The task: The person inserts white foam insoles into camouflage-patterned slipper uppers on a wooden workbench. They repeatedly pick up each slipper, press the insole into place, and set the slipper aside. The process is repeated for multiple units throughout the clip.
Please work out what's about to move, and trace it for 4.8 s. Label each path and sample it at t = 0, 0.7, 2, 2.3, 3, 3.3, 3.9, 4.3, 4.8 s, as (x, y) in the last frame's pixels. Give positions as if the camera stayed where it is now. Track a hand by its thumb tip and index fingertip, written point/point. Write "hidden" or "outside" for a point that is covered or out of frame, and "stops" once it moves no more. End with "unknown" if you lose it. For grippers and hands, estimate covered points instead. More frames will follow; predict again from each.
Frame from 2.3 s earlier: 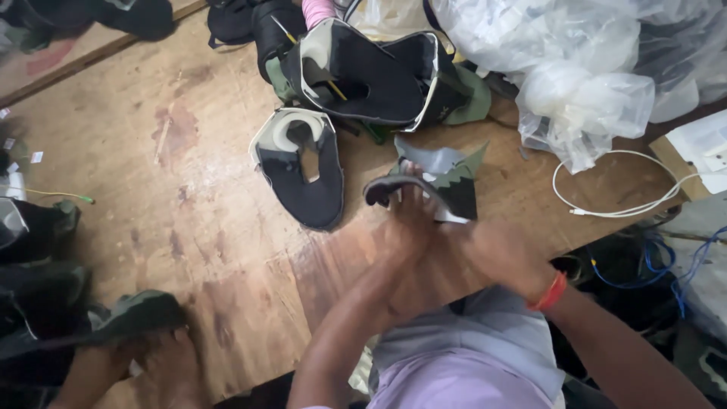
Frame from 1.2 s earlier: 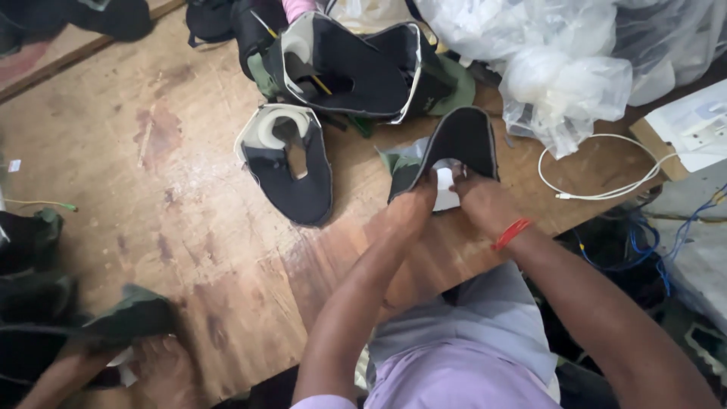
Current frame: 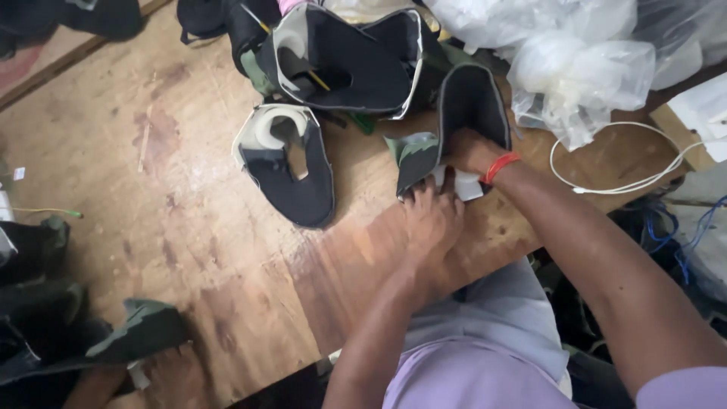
black and green camouflage slipper upper: (454, 131) (463, 163) (450, 135) (453, 149) (454, 157) (456, 157) (448, 165) (458, 175) (460, 158)
left hand: (458, 199)/(447, 170) (461, 201)/(452, 187) (433, 170)/(437, 165) (432, 192)/(445, 179) (454, 196)/(446, 162) (452, 185)/(462, 170) (439, 199)/(446, 176) (449, 212)/(454, 185) (441, 227)/(443, 208)
right hand: (443, 161)/(449, 157) (466, 182)/(455, 162) (466, 211)/(458, 186) (475, 203)/(464, 178) (475, 200)/(470, 188) (476, 203)/(471, 183) (482, 215)/(480, 211) (487, 218)/(463, 185) (472, 200)/(460, 178)

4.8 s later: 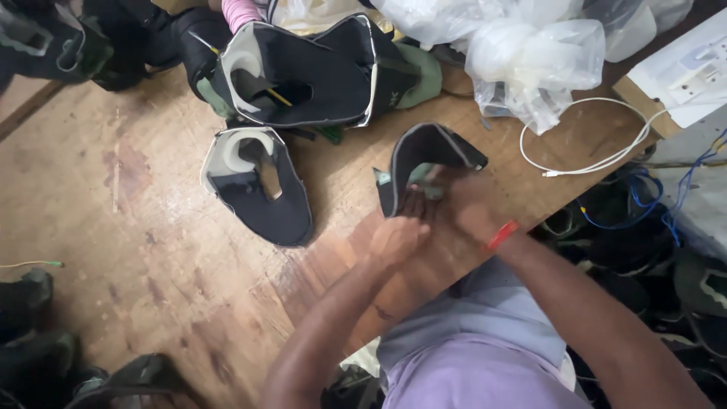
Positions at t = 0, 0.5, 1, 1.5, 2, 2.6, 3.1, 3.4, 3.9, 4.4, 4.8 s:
black and green camouflage slipper upper: (429, 159) (443, 153) (401, 164) (389, 174) (396, 175) (390, 164) (407, 189) (406, 183) (413, 180) (388, 188) (437, 176)
left hand: (420, 230)/(420, 211) (424, 223)/(434, 207) (407, 192)/(408, 186) (397, 193)/(398, 187) (408, 192)/(404, 170) (405, 168)/(405, 161) (407, 204)/(404, 177) (409, 202)/(402, 178) (425, 244)/(424, 235) (427, 213)/(426, 185) (418, 213)/(414, 208)
right hand: (447, 199)/(433, 179) (469, 181)/(457, 168) (424, 202)/(422, 188) (422, 198)/(417, 180) (445, 195)/(450, 193) (442, 192)/(434, 182) (423, 229)/(428, 194) (434, 238)/(422, 196) (421, 214)/(414, 200) (435, 171)/(425, 162) (430, 206)/(415, 192)

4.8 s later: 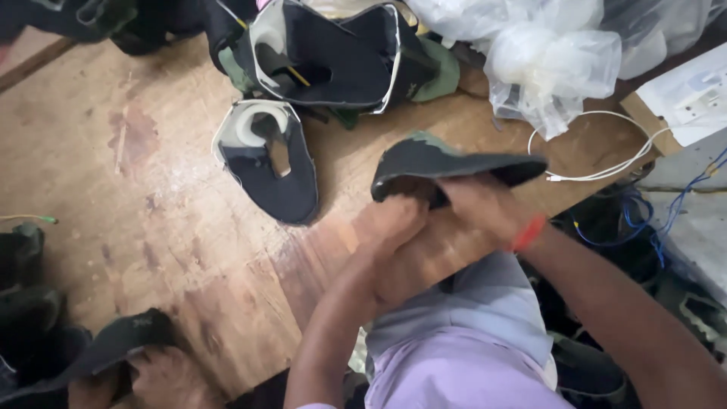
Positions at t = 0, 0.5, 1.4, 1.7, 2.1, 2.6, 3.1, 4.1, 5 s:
black and green camouflage slipper upper: (449, 167) (459, 173) (463, 173) (464, 173) (461, 172) (458, 181) (454, 179) (519, 165) hidden
left hand: (427, 202)/(423, 197) (422, 195)/(411, 173) (421, 204)/(420, 189) (424, 210)/(423, 207) (430, 222)/(432, 192) (461, 235)/(443, 194) (459, 265)/(441, 233) (443, 199)/(437, 184) (117, 38)/(121, 33)
right hand: (439, 196)/(425, 181) (449, 186)/(434, 164) (450, 174)/(443, 158) (450, 179)/(444, 160) (463, 194)/(450, 170) (461, 221)/(452, 216) (419, 212)/(403, 197) (409, 255)/(406, 244) unknown

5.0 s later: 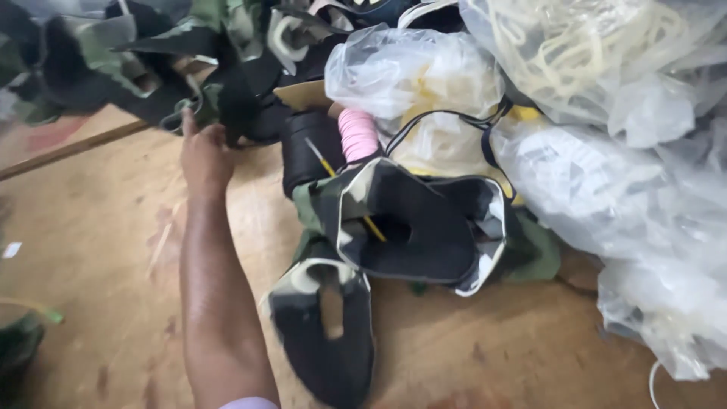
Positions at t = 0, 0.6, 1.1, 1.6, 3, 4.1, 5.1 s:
black and green camouflage slipper upper: (202, 100) (207, 105) (564, 345) (526, 405) outside (521, 369) (520, 318)
left hand: (219, 140)/(225, 134) (166, 90)/(173, 77) outside outside outside outside/(514, 386) outside/(514, 380)

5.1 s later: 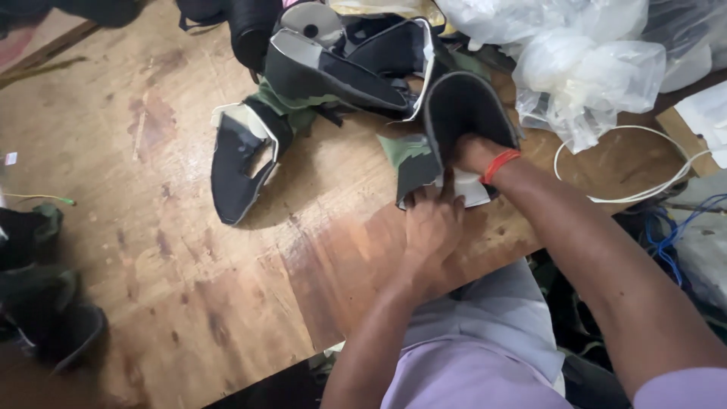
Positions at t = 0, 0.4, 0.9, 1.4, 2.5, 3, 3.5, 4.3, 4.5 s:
black and green camouflage slipper upper: (454, 136) (445, 154) (468, 167) (480, 174) (449, 165) (466, 157) (467, 181) (477, 180) (471, 177)
left hand: (462, 200)/(447, 170) (455, 199)/(448, 183) (458, 209)/(453, 196) (469, 206)/(465, 194) (451, 204)/(446, 166) (462, 163)/(462, 163) (447, 208)/(456, 189) (445, 229)/(458, 203) (448, 243)/(448, 241)
right hand: (447, 160)/(453, 154) (435, 176)/(441, 179) (482, 175)/(466, 159) (474, 196)/(466, 192) (474, 201)/(476, 205) (487, 204)/(493, 208) (478, 195)/(474, 183) (487, 215)/(482, 190) (494, 205)/(496, 185)

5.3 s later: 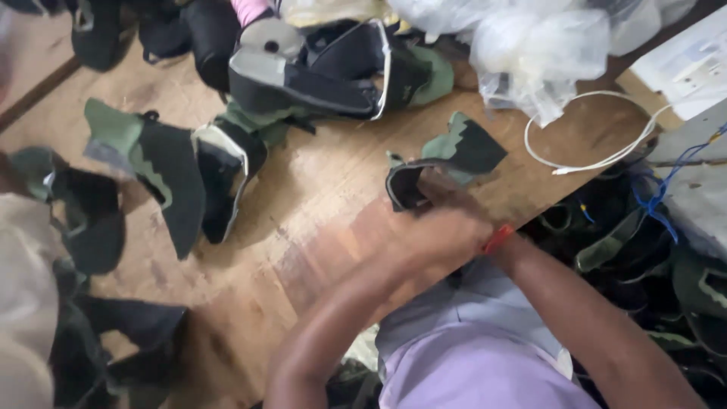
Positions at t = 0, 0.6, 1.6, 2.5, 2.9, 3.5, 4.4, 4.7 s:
black and green camouflage slipper upper: (445, 161) (419, 156) (422, 149) (401, 153) (408, 157) (402, 152) (405, 163) (398, 162)
left hand: (429, 190)/(431, 186) (419, 195)/(416, 184) (424, 162)/(420, 155) (409, 176)/(411, 159) (392, 199)/(394, 182) (376, 229)/(376, 211) (368, 237)/(365, 217) (372, 240)/(370, 220)
right hand: (423, 198)/(413, 190) (431, 168)/(420, 150) (439, 163)/(434, 145) (427, 166)/(423, 154) (425, 158)/(420, 140) (430, 155)/(423, 140) (437, 195)/(441, 178) (419, 221)/(422, 179)

